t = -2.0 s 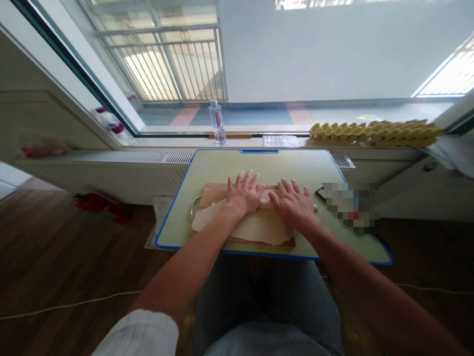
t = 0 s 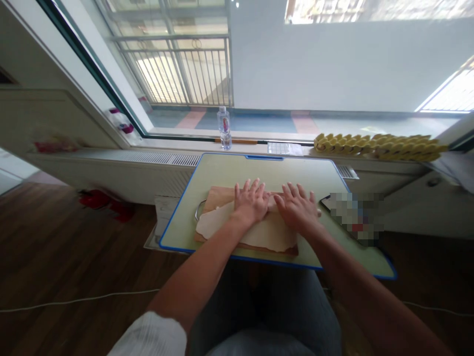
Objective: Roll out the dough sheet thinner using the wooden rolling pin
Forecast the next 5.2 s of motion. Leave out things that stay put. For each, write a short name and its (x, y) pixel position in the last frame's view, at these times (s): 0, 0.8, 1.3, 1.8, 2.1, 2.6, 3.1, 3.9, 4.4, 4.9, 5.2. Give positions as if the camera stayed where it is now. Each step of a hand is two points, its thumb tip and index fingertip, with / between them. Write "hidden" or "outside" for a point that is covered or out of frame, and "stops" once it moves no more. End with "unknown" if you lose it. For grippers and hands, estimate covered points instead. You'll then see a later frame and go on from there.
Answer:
wooden rolling pin: (278, 209) (277, 205) (282, 228) (279, 220) (279, 222) (283, 195) (279, 196) (285, 182) (281, 191) (276, 192) (271, 206)
pale dough sheet: (250, 226) (250, 226) (250, 226) (250, 226) (250, 226) (250, 226) (265, 227) (261, 218) stops
wooden cutting board with metal handle: (248, 220) (248, 220) (248, 220) (248, 220) (248, 220) (251, 221) (258, 224) stops
left hand: (270, 195)/(265, 185) (268, 192)/(261, 183) (272, 248)/(265, 221) (274, 227)/(269, 206) (261, 226)/(263, 213) (211, 209)/(206, 201) (238, 215)/(237, 204) (236, 203)/(237, 208) (223, 207)/(226, 200) (216, 198)/(220, 189) (251, 190)/(251, 186)
right hand: (278, 197)/(283, 187) (275, 191)/(281, 181) (285, 239)/(286, 215) (280, 221)/(279, 205) (284, 228)/(281, 218) (291, 205)/(291, 204) (288, 204)/(288, 203) (291, 194)/(291, 192) (287, 198)/(287, 198) (286, 200)/(286, 195) (276, 208)/(273, 203)

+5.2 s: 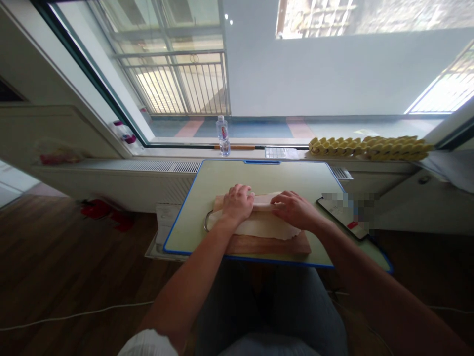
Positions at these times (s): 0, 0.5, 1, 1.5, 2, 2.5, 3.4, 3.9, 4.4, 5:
wooden rolling pin: (270, 208) (273, 209) (272, 204) (279, 217) (278, 213) (282, 212) (285, 211) (282, 199) (287, 220) (286, 219)
left hand: (250, 193)/(250, 190) (257, 194)/(257, 190) (253, 181)/(252, 183) (263, 206)/(262, 197) (262, 195)/(261, 190) (261, 197)/(261, 193) (266, 205)/(264, 195) (261, 184)/(258, 177) (268, 214)/(266, 201) (263, 201)/(262, 188)
right hand: (274, 209)/(272, 205) (281, 212)/(277, 206) (267, 190)/(270, 181) (272, 218)/(275, 205) (278, 216)/(275, 211) (277, 214)/(275, 210) (274, 206)/(275, 194) (268, 185)/(272, 174) (276, 217)/(276, 205) (275, 205)/(274, 192)

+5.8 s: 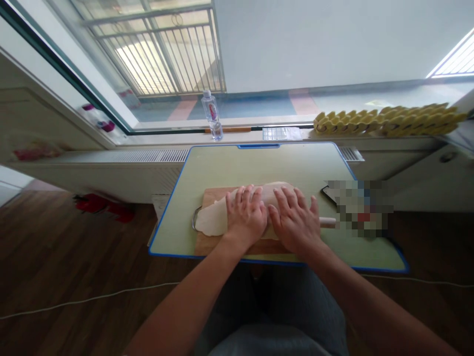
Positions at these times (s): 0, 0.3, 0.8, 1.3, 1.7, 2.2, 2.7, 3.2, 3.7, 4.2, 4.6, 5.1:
wooden rolling pin: (287, 221) (285, 203) (288, 220) (286, 198) (286, 208) (285, 212) (281, 189) (282, 192) (280, 200) (282, 185) (281, 188) (285, 215)
left hand: (261, 203)/(261, 189) (261, 182)/(261, 174) (264, 208)/(260, 194) (253, 232)/(245, 213) (251, 236)/(245, 220) (255, 197)/(254, 186) (255, 166)/(254, 167) (255, 174)/(256, 173) (258, 190)/(256, 182) (257, 165)/(257, 167) (259, 171)/(259, 166) (268, 219)/(264, 199)
right hand: (273, 205)/(275, 190) (269, 184)/(273, 173) (274, 217)/(275, 199) (268, 182)/(268, 173) (270, 196)/(270, 185) (270, 203)/(273, 189) (265, 171)/(268, 164) (268, 175)/(269, 168) (272, 189)/(272, 178) (268, 167)/(270, 162) (270, 170)/(273, 162) (275, 217)/(279, 199)

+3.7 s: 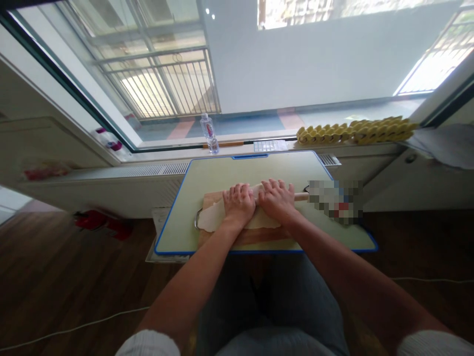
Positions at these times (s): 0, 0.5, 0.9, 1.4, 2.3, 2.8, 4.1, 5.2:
wooden rolling pin: (270, 199) (272, 188) (271, 189) (274, 210) (273, 191) (273, 199) (275, 206) (277, 208)
left hand: (250, 191)/(249, 186) (249, 171)/(250, 173) (251, 176)/(252, 173) (259, 214)/(256, 198) (254, 179)/(253, 174) (257, 194)/(254, 187) (263, 200)/(261, 189) (267, 198)/(265, 188)
right hand: (263, 189)/(263, 181) (259, 172)/(261, 169) (260, 175)/(263, 168) (265, 212)/(269, 198) (263, 176)/(267, 166) (267, 189)/(272, 175) (272, 198)/(272, 186) (276, 195)/(279, 184)

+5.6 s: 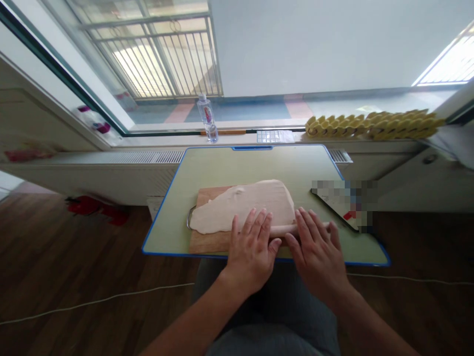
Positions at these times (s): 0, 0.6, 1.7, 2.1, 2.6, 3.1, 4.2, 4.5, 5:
wooden rolling pin: (287, 229) (285, 219) (281, 202) (286, 218) (282, 197) (280, 196) (281, 210) (275, 192) (278, 205)
left hand: (277, 236)/(274, 212) (275, 215)/(269, 199) (273, 189)/(266, 179) (278, 217)/(273, 198) (268, 189)/(263, 179) (267, 188)/(263, 178) (271, 220)/(263, 198) (264, 199)/(256, 182) (270, 231)/(264, 205)
right hand: (291, 232)/(292, 208) (287, 212)/(285, 198) (281, 195)/(282, 185) (287, 212)/(287, 198) (277, 187)/(282, 176) (273, 183)/(278, 173) (278, 210)/(280, 192) (267, 181)/(269, 171) (274, 206)/(277, 189)

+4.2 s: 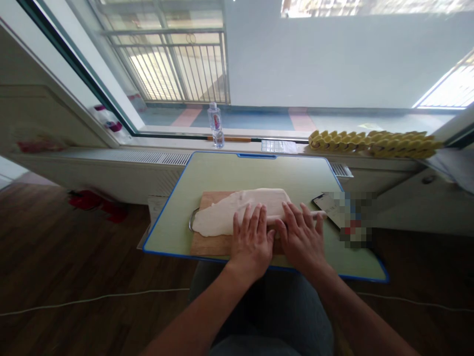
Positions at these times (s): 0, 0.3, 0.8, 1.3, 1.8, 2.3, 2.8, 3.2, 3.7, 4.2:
wooden rolling pin: (281, 219) (276, 201) (279, 213) (275, 197) (275, 194) (279, 211) (274, 193) (278, 207) (277, 203) (274, 193)
left hand: (271, 228)/(265, 205) (265, 207)/(259, 190) (270, 239)/(265, 212) (264, 201)/(260, 188) (264, 187)/(257, 179) (269, 221)/(262, 201) (263, 184)/(258, 177) (271, 220)/(263, 199) (270, 204)/(261, 190) (265, 182)/(257, 177)
right hand: (279, 218)/(282, 200) (269, 189)/(272, 180) (275, 213)/(278, 197) (269, 188)/(270, 181) (268, 180)/(270, 171) (275, 205)/(275, 193) (270, 183)/(270, 182) (275, 203)/(276, 191) (278, 198)/(278, 191) (271, 181)/(272, 180)

